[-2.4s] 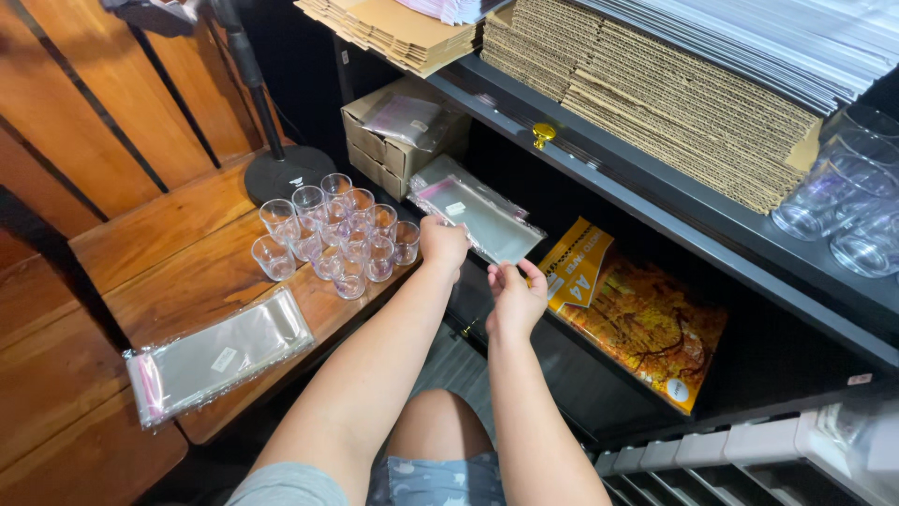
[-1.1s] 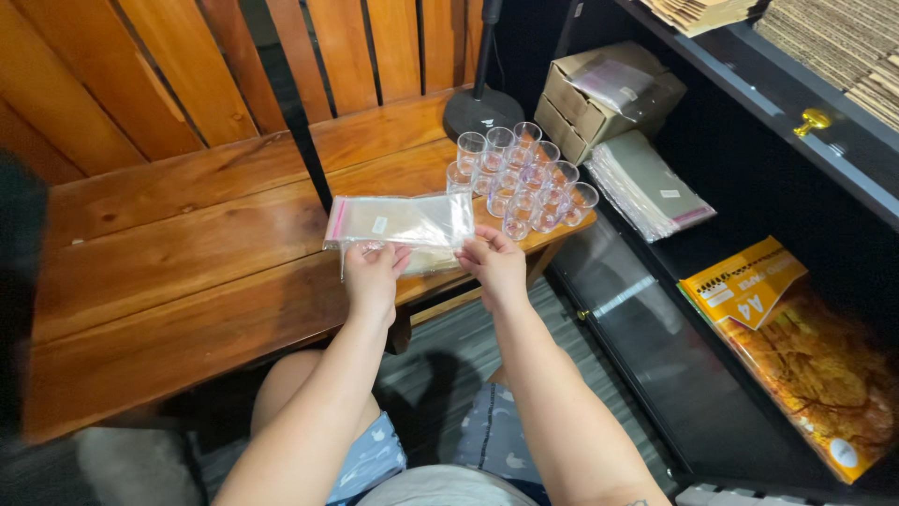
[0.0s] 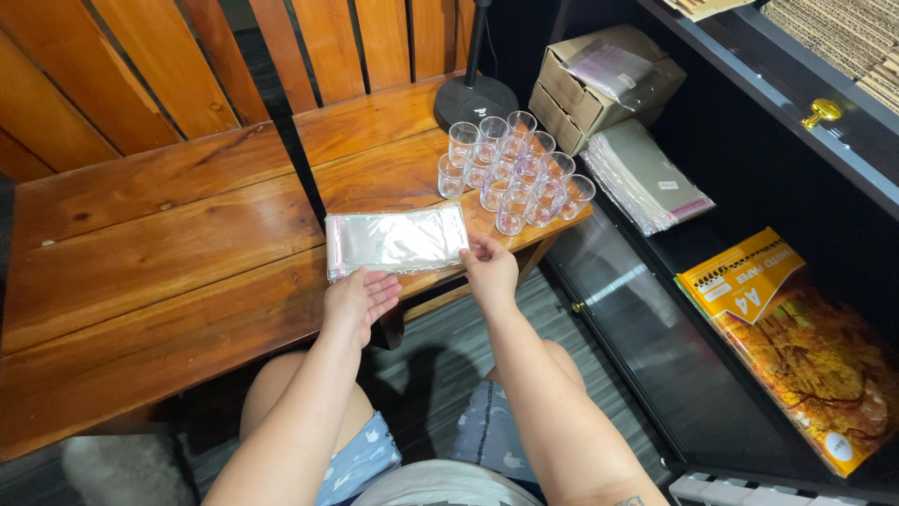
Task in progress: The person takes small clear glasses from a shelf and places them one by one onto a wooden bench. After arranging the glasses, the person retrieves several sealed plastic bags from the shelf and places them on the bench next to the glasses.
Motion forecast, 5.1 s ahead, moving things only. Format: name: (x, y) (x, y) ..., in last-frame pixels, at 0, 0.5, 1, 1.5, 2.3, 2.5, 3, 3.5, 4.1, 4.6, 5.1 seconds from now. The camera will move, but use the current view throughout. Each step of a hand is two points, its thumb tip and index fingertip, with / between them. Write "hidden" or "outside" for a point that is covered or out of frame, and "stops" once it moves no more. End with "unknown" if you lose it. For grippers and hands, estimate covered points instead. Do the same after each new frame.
clear plastic bag pack with pink strip: (646, 174) (646, 174) (646, 174) (646, 174) (646, 174) (646, 165) (644, 169) (645, 175) (654, 177) (625, 168) (495, 148)
left hand: (362, 268)/(385, 276) (367, 271)/(388, 279) (458, 240)/(466, 247) (613, 178)/(610, 179) (647, 184)/(625, 185) (641, 189)/(627, 192) (641, 190)/(633, 198) (628, 187)/(622, 194) (634, 186)/(627, 192) (608, 175)/(593, 176) (490, 167)/(475, 165)
right hand: (461, 251)/(469, 237) (464, 248)/(472, 237) (522, 224)/(523, 218) (668, 214)/(674, 212) (677, 198)/(679, 216) (676, 200)/(677, 215) (668, 216)/(670, 224) (667, 224)/(670, 231) (671, 231)/(680, 233) (654, 227)/(662, 229) (550, 206)/(559, 208)

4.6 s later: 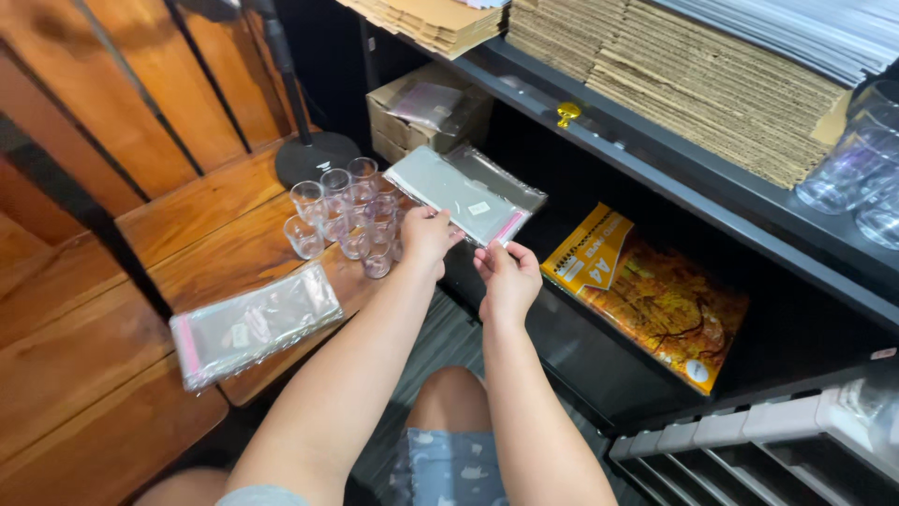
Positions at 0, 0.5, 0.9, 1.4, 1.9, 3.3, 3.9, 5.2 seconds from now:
clear plastic bag pack with pink strip: (458, 197) (326, 211) (249, 264) (245, 316) (255, 323) (248, 329) stops
left hand: (445, 207)/(437, 209) (322, 232)/(313, 232) (244, 288)/(240, 290) (242, 339)/(245, 343) (231, 353)/(266, 358) (431, 235)/(435, 233) (487, 207)/(482, 206) (478, 210)/(474, 212)
right hand: (495, 244)/(503, 243) (393, 253)/(403, 252) (332, 280)/(337, 275) (322, 304)/(328, 295) (332, 309)/(338, 291) (493, 241)/(497, 237) (521, 234)/(521, 232) (508, 231)/(511, 235)

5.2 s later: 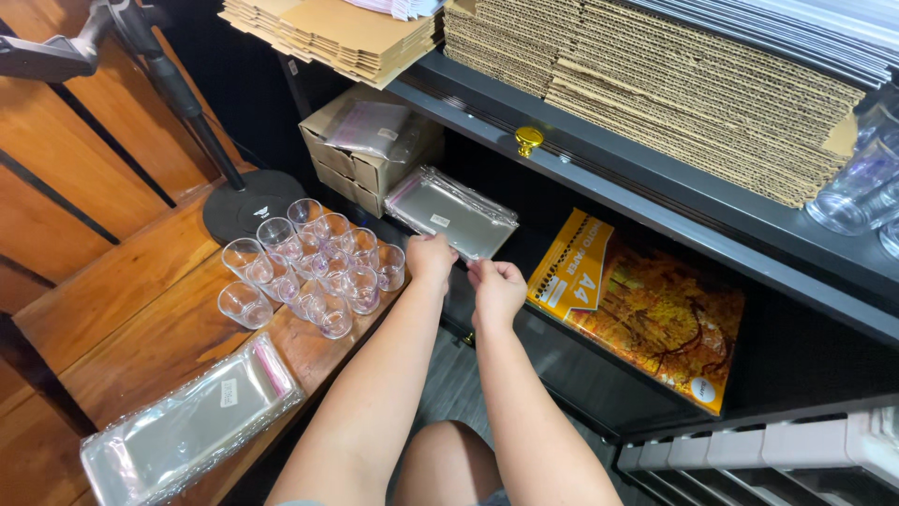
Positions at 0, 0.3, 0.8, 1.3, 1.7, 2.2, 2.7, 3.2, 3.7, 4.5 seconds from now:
clear plastic bag pack with pink strip: (449, 216) (455, 225) (455, 227) (441, 232) (304, 264) (170, 395) (179, 425) (173, 437) stops
left hand: (442, 236)/(439, 237) (434, 238)/(429, 242) (437, 239)/(431, 243) (419, 243)/(414, 242) (284, 292)/(280, 281) (157, 440)/(172, 434) (156, 475)/(198, 467) (164, 481)/(207, 469) (256, 406)/(287, 405) (452, 246)/(455, 252)
right hand: (478, 259)/(482, 264) (488, 274)/(501, 270) (494, 276)/(500, 272) (489, 284)/(495, 278) (397, 299)/(401, 292) (278, 373)/(280, 364) (277, 390)/(283, 382) (281, 393)/(286, 377) (343, 317)/(339, 315) (481, 258)/(486, 258)

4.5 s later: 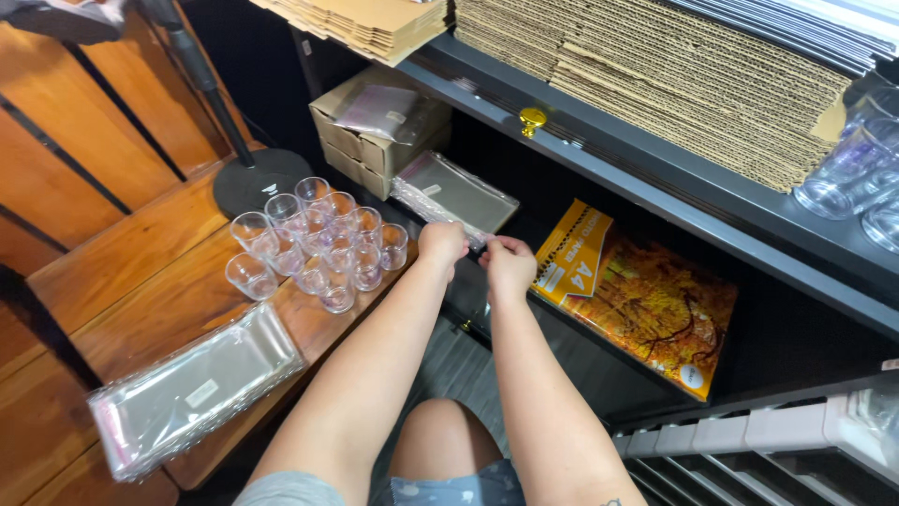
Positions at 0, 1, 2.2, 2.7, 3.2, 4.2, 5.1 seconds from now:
clear plastic bag pack with pink strip: (454, 197) (454, 197) (457, 210) (454, 204) (295, 248) (195, 389) (192, 391)
left hand: (461, 227)/(463, 233) (459, 225)/(456, 227) (442, 222)/(436, 224) (439, 214)/(424, 210) (285, 277)/(280, 267) (168, 440)/(207, 432) (284, 359)/(308, 354)
right hand: (489, 238)/(493, 239) (484, 232)/(486, 241) (492, 256)/(502, 253) (498, 258)/(508, 252) (387, 270)/(395, 257) (284, 356)/(287, 339) (345, 294)/(346, 288)

